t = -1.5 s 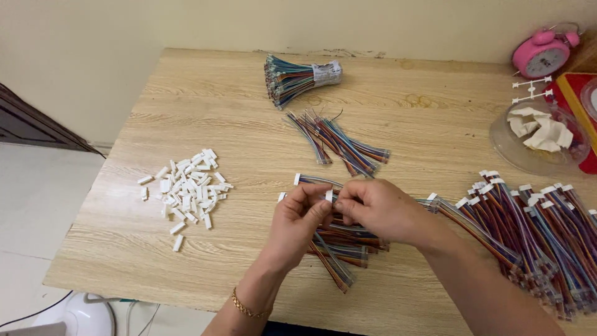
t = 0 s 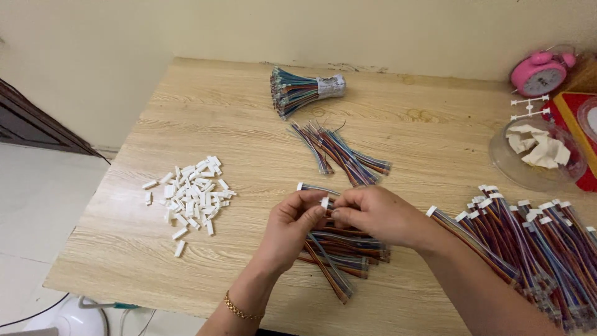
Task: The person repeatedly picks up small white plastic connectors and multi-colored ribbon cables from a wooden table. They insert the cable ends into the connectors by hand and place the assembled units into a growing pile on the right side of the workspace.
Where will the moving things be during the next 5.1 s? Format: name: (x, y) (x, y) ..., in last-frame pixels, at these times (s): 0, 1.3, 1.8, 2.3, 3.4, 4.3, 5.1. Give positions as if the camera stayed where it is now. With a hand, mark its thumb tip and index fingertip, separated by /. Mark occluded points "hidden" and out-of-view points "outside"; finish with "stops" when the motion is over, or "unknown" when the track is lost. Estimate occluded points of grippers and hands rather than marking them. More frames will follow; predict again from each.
multicolored ribbon cable: hidden (327, 184) (320, 186) (313, 180) (343, 198) (337, 195) (341, 198)
left hand: (321, 208)/(326, 195) (338, 206)/(331, 195) (344, 211)/(336, 197) (345, 193)/(347, 191) (315, 184)/(318, 187) (328, 193)/(334, 190) (326, 192)/(336, 201)
right hand: (335, 217)/(337, 222) (352, 197)/(349, 200) (360, 191)/(361, 192) (357, 190)/(358, 191) (385, 197)/(386, 181) (345, 200)/(341, 201) (349, 202)/(350, 205)

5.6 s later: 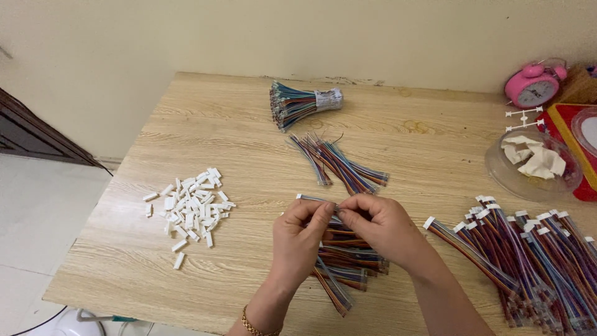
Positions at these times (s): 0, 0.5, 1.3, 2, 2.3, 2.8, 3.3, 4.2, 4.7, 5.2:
multicolored ribbon cable: (337, 209) (340, 206) (337, 210) (342, 212) (338, 219) (339, 220) (339, 218) (340, 215) (385, 226) (349, 223)
left hand: (329, 206)/(333, 209) (325, 216)/(334, 198) (327, 208)/(328, 210) (320, 221)/(325, 223) (319, 218)/(326, 219) (321, 217)/(327, 220) (322, 217)/(330, 220) (328, 219)/(333, 216) (331, 222)/(337, 220) (330, 225)/(338, 218)
right hand: (342, 214)/(339, 213) (347, 211)/(343, 213) (344, 216)/(342, 218) (348, 217)/(349, 220) (344, 225)/(347, 226) (346, 228)/(350, 227) (344, 225)/(351, 223) (344, 220)/(349, 220) (344, 224)/(351, 223) (343, 226)/(345, 226)

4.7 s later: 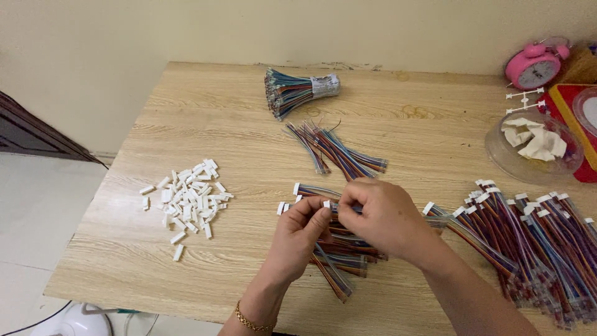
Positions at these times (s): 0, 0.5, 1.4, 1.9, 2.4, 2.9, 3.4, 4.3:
multicolored ribbon cable: (382, 213) (347, 211) (375, 224) (335, 214) (335, 214) (335, 214) hidden hidden
small white connector: (326, 204) (330, 208) (320, 215) (295, 198) hidden hidden hidden hidden
ribbon cable with white connector: (358, 157) (358, 157) (358, 157) (358, 157) (354, 151) (328, 116) (293, 166) hidden
left hand: (328, 210)/(334, 208) (328, 213)/(335, 206) (319, 218)/(326, 216) (292, 211)/(287, 196) (307, 219)/(302, 203) (313, 207)/(309, 190) (324, 188)/(331, 195) (338, 233)/(327, 200)
right hand: (342, 212)/(349, 211) (340, 213)/(342, 214) (328, 216)/(332, 216) (373, 169)/(379, 160) (372, 167)/(381, 154) (366, 134)/(369, 128) (347, 192)/(345, 183) (358, 184)/(372, 170)

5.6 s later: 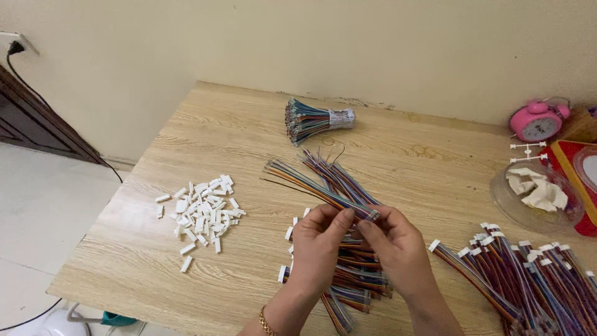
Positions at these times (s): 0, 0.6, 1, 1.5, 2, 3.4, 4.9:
multicolored ribbon cable: (322, 191) (327, 201) (330, 202) (333, 205) (347, 213) (347, 225) (354, 229)
left hand: (349, 213)/(351, 217) (344, 212)/(353, 218) (345, 211)/(352, 218) (346, 214)/(352, 221) (305, 196)/(308, 205) (336, 218)/(342, 212) (222, 240)/(207, 234)
right hand: (366, 226)/(363, 208) (371, 222)/(367, 222) (373, 223)/(370, 222) (379, 223)/(376, 224) (395, 223)/(392, 224) (355, 230)/(354, 232) (348, 231)/(345, 231)

